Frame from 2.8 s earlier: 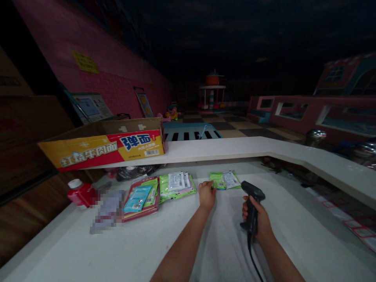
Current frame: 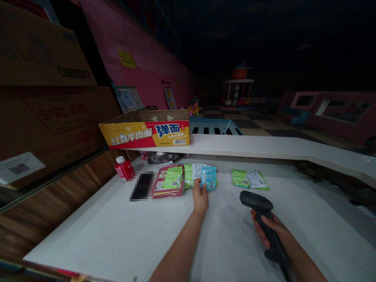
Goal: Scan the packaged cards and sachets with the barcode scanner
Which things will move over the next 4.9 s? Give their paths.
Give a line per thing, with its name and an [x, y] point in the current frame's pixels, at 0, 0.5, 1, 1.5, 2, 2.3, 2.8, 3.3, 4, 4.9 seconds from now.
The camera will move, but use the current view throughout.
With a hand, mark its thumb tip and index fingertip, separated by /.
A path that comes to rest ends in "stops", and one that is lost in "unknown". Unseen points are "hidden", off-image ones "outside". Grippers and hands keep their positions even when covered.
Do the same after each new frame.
black barcode scanner: [264, 219] [281, 208] [285, 207] [283, 209] [282, 212] [283, 212] [282, 212] [274, 212] [259, 216] [276, 208]
blue sachet: [209, 176] [220, 183] [251, 173] [253, 179] stops
green sachet: [173, 178] [173, 178] [173, 178] [173, 178] [174, 177] [169, 179] [168, 173] [201, 173] [205, 180] [222, 175]
left hand: [205, 184]/[204, 181] [217, 184]/[213, 187] [242, 176]/[239, 175] [230, 175]/[232, 174] [179, 179]/[167, 178] [167, 179]/[158, 181] [161, 172]/[160, 173] [203, 176]/[198, 174] [204, 184]/[202, 181] [221, 179]/[220, 175]
right hand: [258, 214]/[252, 216] [278, 200]/[271, 202] [281, 198]/[275, 201] [280, 201]/[274, 203] [277, 204]/[272, 204] [277, 204]/[273, 204] [277, 204]/[273, 204] [269, 205]/[262, 205] [253, 218]/[249, 218] [272, 199]/[267, 202]

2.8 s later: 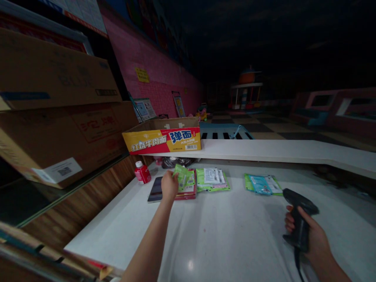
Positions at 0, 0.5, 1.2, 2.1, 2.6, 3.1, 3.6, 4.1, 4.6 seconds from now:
black barcode scanner: [300, 217] [291, 216] [275, 220] [294, 213] [294, 211] [299, 210] [298, 213] [298, 213] [291, 213]
green sachet: [182, 175] [214, 176] [218, 182] [234, 178] [239, 179] [245, 178] [249, 180] stops
white sachet: [212, 175] [212, 175] [212, 175] [212, 175] [212, 175] [212, 175] [212, 175] [213, 174] [219, 178]
left hand: [176, 174]/[175, 175] [216, 179]/[210, 177] [217, 187]/[214, 184] [234, 182]/[232, 178] [243, 189]/[235, 178] [252, 189]/[248, 180] [241, 183]/[240, 177] [212, 178]/[203, 171] [220, 182]/[218, 182]
right hand: [294, 208]/[289, 209] [285, 208]/[278, 208] [268, 220]/[264, 221] [288, 202]/[283, 206] [289, 201]/[284, 205] [294, 200]/[287, 203] [292, 202]/[287, 205] [292, 203]/[287, 206] [285, 205]/[279, 206]

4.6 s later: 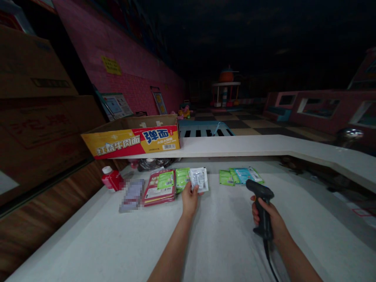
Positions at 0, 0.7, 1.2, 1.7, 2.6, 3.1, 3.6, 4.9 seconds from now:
black barcode scanner: [261, 204] [248, 219] [250, 220] [264, 205] [266, 202] [266, 203] [266, 205] [252, 214]
white sachet: [198, 179] [202, 188] [202, 189] [206, 185] [228, 176] stops
green sachet: [182, 177] [182, 177] [182, 177] [182, 177] [182, 177] [182, 177] [183, 178] [195, 180]
left hand: [199, 183]/[197, 182] [197, 187]/[197, 185] [197, 187]/[197, 185] [203, 187]/[201, 188] [226, 185]/[224, 178] [218, 180]/[219, 175] [201, 176]/[196, 175] [196, 187]/[190, 189]
right hand: [256, 198]/[252, 199] [244, 223]/[240, 222] [246, 223]/[241, 222] [259, 197]/[255, 200] [263, 193]/[258, 196] [262, 194]/[258, 198] [261, 196]/[257, 199] [248, 209]/[241, 210]

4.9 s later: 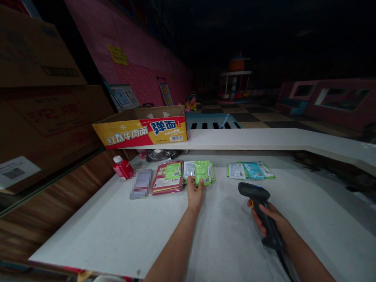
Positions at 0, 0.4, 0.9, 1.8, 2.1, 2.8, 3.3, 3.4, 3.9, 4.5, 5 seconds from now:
black barcode scanner: [260, 208] [259, 210] [262, 209] [277, 197] [277, 196] [277, 198] [276, 200] [276, 200] [271, 201] [256, 213] [259, 212]
green sachet: [202, 172] [201, 171] [202, 171] [236, 165] [237, 166] stops
white sachet: [203, 167] [203, 167] [203, 167] [203, 167] [203, 167] [203, 167] [205, 168] [207, 167] [211, 179] [210, 183] [210, 182]
left hand: [203, 178]/[197, 180] [202, 179]/[197, 181] [203, 179]/[198, 181] [237, 166]/[230, 169] [234, 171]/[231, 171] [228, 174]/[228, 169] [206, 172]/[198, 168] [206, 172]/[199, 167] [210, 180]/[206, 178] [205, 182]/[202, 180] [205, 182]/[203, 180]
right hand: [257, 203]/[249, 204] [254, 209]/[249, 210] [257, 207]/[251, 208] [274, 188]/[268, 191] [274, 187]/[268, 191] [273, 189]/[268, 191] [272, 190]/[267, 193] [272, 190]/[267, 193] [268, 193]/[261, 195] [254, 215]/[248, 215] [257, 211]/[250, 212]

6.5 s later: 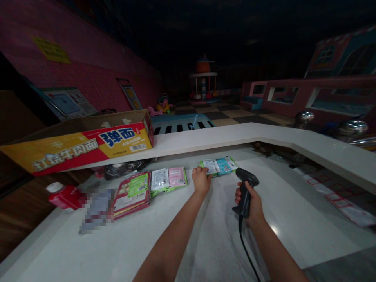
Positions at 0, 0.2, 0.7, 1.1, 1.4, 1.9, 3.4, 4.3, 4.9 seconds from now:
black barcode scanner: [246, 190] [245, 189] [245, 190] [244, 193] [244, 194] [243, 194] [222, 218] [231, 198] [249, 188]
white sachet: [160, 179] [160, 179] [160, 179] [160, 179] [159, 178] [162, 177] [179, 195] [177, 193] [205, 173]
left hand: [211, 176]/[209, 170] [212, 175]/[212, 170] [215, 176]/[216, 169] [175, 181]/[173, 174] [164, 183]/[157, 180] [163, 181]/[159, 176] [178, 193]/[175, 193] [174, 191]/[170, 193] [204, 174]/[198, 177]
right hand: [244, 181]/[239, 185] [244, 181]/[240, 185] [243, 182]/[240, 185] [242, 185]/[238, 188] [241, 187]/[238, 189] [240, 187]/[236, 190] [218, 223]/[216, 220] [227, 196]/[225, 195] [249, 183]/[243, 182]

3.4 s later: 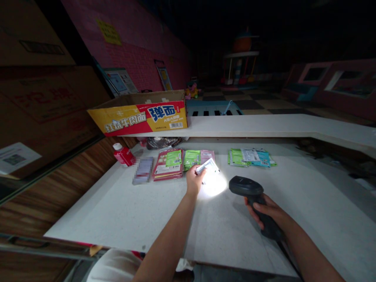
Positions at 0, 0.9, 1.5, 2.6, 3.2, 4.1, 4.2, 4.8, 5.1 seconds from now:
black barcode scanner: [254, 201] [265, 186] [288, 181] [291, 179] [282, 180] [266, 181] [259, 185] [252, 192] [254, 190]
white sachet: [209, 171] [207, 169] [236, 157] [253, 153] [250, 154] stops
pink sachet: [207, 155] [207, 155] [207, 155] [207, 155] [207, 155] [205, 158] [203, 159] stops
left hand: [207, 169]/[204, 169] [205, 166]/[200, 168] [236, 158]/[228, 159] [254, 161]/[256, 156] [227, 161]/[229, 156] [202, 162]/[200, 166] [199, 163]/[199, 167] stops
right hand: [250, 204]/[245, 201] [261, 182]/[257, 182] [291, 175]/[281, 174] [295, 174]/[286, 172] [285, 175]/[274, 171] [269, 178]/[258, 174] [261, 183]/[250, 179] [252, 194]/[245, 193] [254, 191]/[246, 189]

